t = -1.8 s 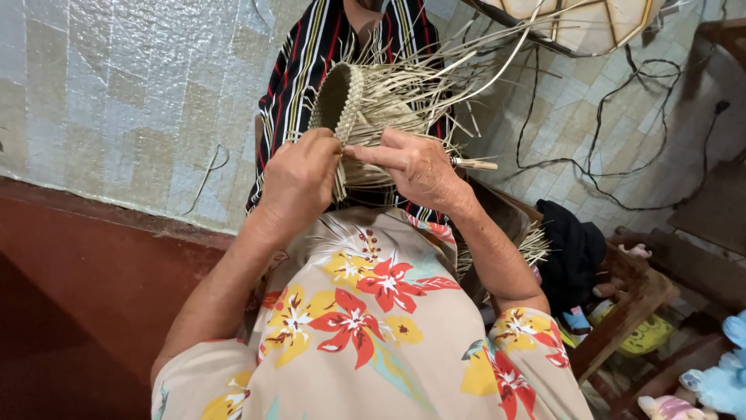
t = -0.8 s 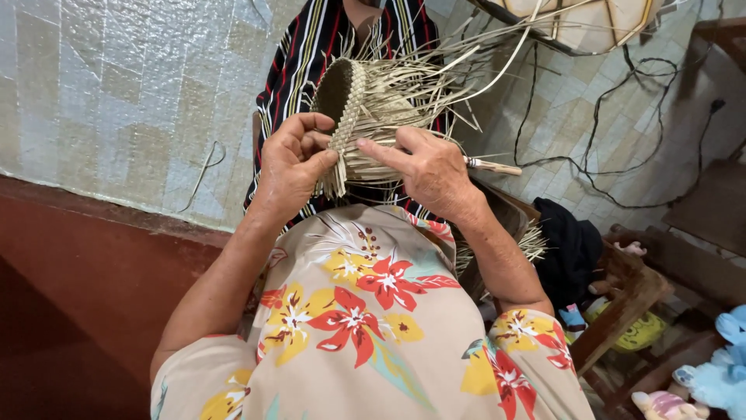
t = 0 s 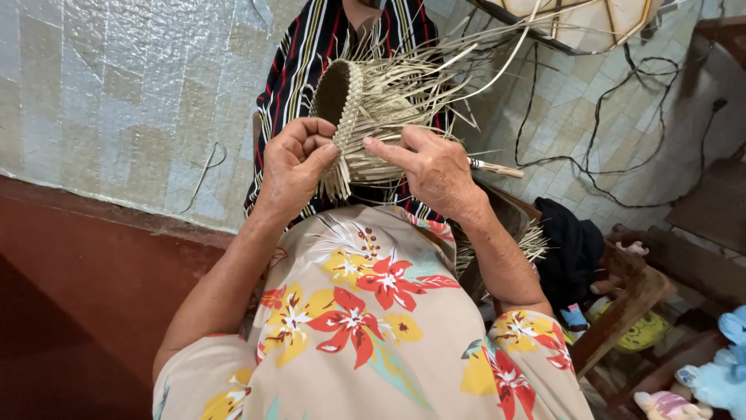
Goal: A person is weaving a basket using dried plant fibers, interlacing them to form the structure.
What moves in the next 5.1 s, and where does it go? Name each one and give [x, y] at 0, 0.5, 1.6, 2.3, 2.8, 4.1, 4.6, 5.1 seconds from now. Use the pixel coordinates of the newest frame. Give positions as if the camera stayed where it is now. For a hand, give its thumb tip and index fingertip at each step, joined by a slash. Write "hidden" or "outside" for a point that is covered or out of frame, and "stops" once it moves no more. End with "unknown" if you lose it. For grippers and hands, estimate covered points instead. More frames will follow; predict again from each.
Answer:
wooden-handled weaving tool: [480, 165] [482, 164] [450, 158] [474, 162] [472, 158] [474, 148] [470, 136] [476, 147]
left hand: [333, 147]/[330, 127] [340, 149]/[333, 128] [334, 157]/[336, 136] [335, 154]/[334, 127] [337, 154]/[325, 121] [337, 151]/[332, 128] [337, 151]/[330, 127] [343, 162]/[334, 136]
right hand: [402, 151]/[364, 143] [408, 149]/[365, 142] [364, 151]/[360, 145] [389, 153]/[362, 152] [388, 150]/[356, 149] [385, 147]/[363, 151] [388, 143]/[367, 146] [389, 150]/[366, 153]

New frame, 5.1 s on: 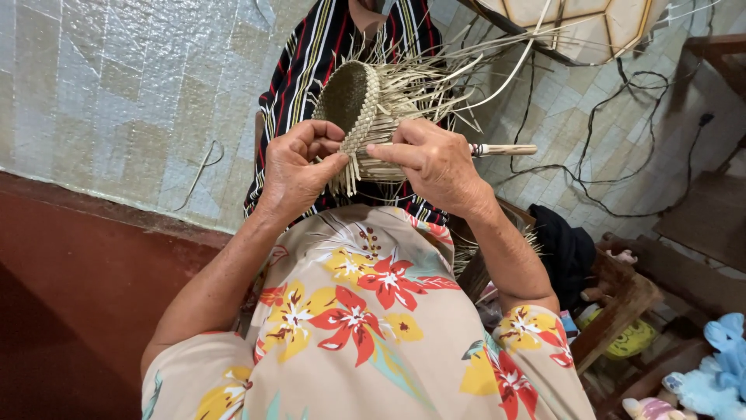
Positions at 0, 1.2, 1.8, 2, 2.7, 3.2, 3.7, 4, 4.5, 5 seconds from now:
wooden-handled weaving tool: [483, 149] [465, 149] [500, 164] [491, 164] [474, 156] [472, 153] [472, 162] [475, 155] [469, 151] [462, 161]
left hand: [350, 161]/[342, 135] [350, 163]/[346, 138] [357, 157]/[355, 132] [357, 159]/[354, 133] [353, 160]/[346, 136] [356, 163]/[352, 140] [353, 158]/[356, 133] [356, 165]/[359, 134] [352, 163]/[357, 136] [354, 151]/[355, 152]
right hand: [397, 150]/[373, 153] [386, 157]/[376, 157] [410, 158]/[395, 153] [407, 155]/[385, 153] [395, 158]/[376, 161] [390, 159]/[382, 161] [386, 157]/[381, 156] [390, 156]/[385, 155] [379, 159]/[378, 160] [371, 152]/[365, 151]

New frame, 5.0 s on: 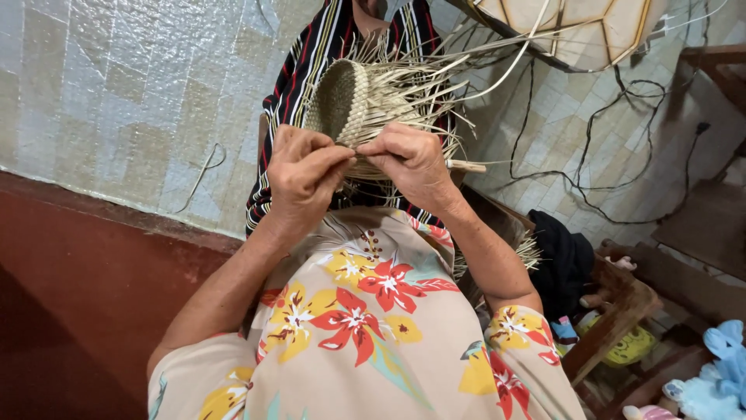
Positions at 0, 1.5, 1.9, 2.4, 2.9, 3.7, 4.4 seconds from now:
wooden-handled weaving tool: [457, 165] [434, 183] [440, 179] [455, 164] [452, 168] [461, 162] [468, 166]
left hand: [351, 154]/[352, 155] [325, 156]/[322, 148] [329, 153]/[320, 146] [336, 147]/[334, 139] [341, 147]/[335, 137] [344, 146]/[338, 134] [347, 126]/[353, 128]
right hand: [368, 155]/[362, 154] [351, 151]/[343, 148] [358, 152]/[351, 148] [367, 149]/[360, 148] [366, 144]/[359, 142] [372, 144]/[365, 144] [388, 139]/[361, 130]

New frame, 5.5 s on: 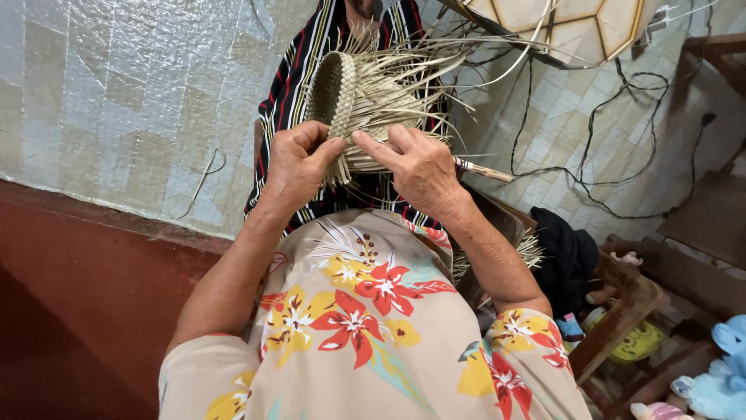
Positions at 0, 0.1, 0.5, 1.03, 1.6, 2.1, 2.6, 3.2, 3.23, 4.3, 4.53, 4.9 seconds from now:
woven straw basket: [364, 111] [364, 113] [366, 116] [366, 121] [366, 124] [366, 124] [380, 153] [373, 150] [373, 150] [371, 147] stops
wooden-handled weaving tool: [470, 167] [466, 175] [468, 165] [470, 153] [465, 162] [477, 163] [532, 184] [481, 184] [481, 184] [467, 182] [476, 187] [463, 165]
left hand: [348, 144]/[338, 154] [347, 145]/[337, 155] [353, 147]/[344, 156] [345, 162]/[349, 147] [345, 160]/[344, 139] [346, 159]/[343, 137] [362, 189]/[363, 173] [346, 180]/[349, 162] [346, 179]/[349, 162] [348, 185]/[346, 164] [348, 181]/[350, 161] [349, 182]/[348, 157]
right hand: [388, 144]/[349, 133] [393, 144]/[355, 132] [399, 146]/[396, 140] [378, 149]/[384, 140] [369, 156]/[379, 150] [391, 138]/[402, 139] [431, 185]/[411, 181] [396, 178]/[372, 178] [396, 179]/[371, 177] [386, 173]/[362, 180] [386, 171]/[356, 176] [380, 174]/[369, 173]

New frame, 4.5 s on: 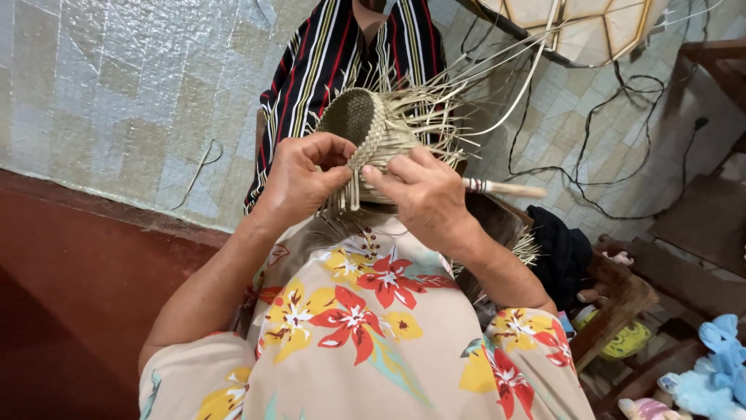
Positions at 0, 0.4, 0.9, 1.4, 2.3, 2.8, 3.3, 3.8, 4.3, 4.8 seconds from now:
woven straw basket: [378, 141] [375, 138] [373, 138] [371, 135] [367, 130] [370, 129] [369, 129] [371, 131] [374, 130] [378, 133]
wooden-handled weaving tool: [484, 186] [469, 164] [467, 167] [463, 166] [455, 179] [459, 188] [454, 185] [454, 180] [467, 174] [468, 178]
left hand: [352, 176]/[354, 156] [353, 177]/[353, 152] [351, 179]/[352, 153] [347, 179]/[356, 153] [347, 149]/[340, 149] [354, 148]/[350, 146] [349, 167]/[338, 161] [344, 174]/[338, 162] [355, 169]/[347, 155] [339, 145]/[333, 142]
right hand: [392, 168]/[362, 172] [385, 170]/[374, 169] [386, 165]/[371, 173] [373, 171]/[371, 172] [366, 169]/[359, 166] [372, 163]/[365, 157] [363, 163]/[361, 158] [367, 166]/[362, 163] [376, 163]/[370, 164] [383, 165]/[367, 162]

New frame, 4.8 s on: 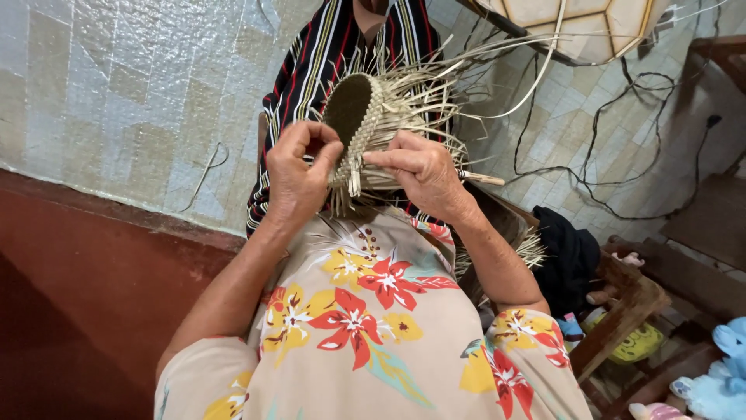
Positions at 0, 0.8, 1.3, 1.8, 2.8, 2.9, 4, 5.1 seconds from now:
wooden-handled weaving tool: [471, 176] [477, 176] [484, 177] [486, 178] [481, 166] [481, 159] [468, 156] [484, 164]
left hand: [340, 143]/[334, 140] [373, 176]/[356, 146] [353, 150]/[355, 165] [360, 161]/[348, 170] [354, 164]/[344, 174] [354, 166]/[346, 174] [352, 166]/[354, 165] [347, 165]/[351, 166]
right hand: [385, 163]/[368, 160] [397, 158]/[358, 154] [407, 160]/[372, 155] [410, 158]/[375, 153] [393, 155]/[387, 154] [389, 156]/[388, 153] [385, 150]/[382, 152] [398, 163]/[373, 162]

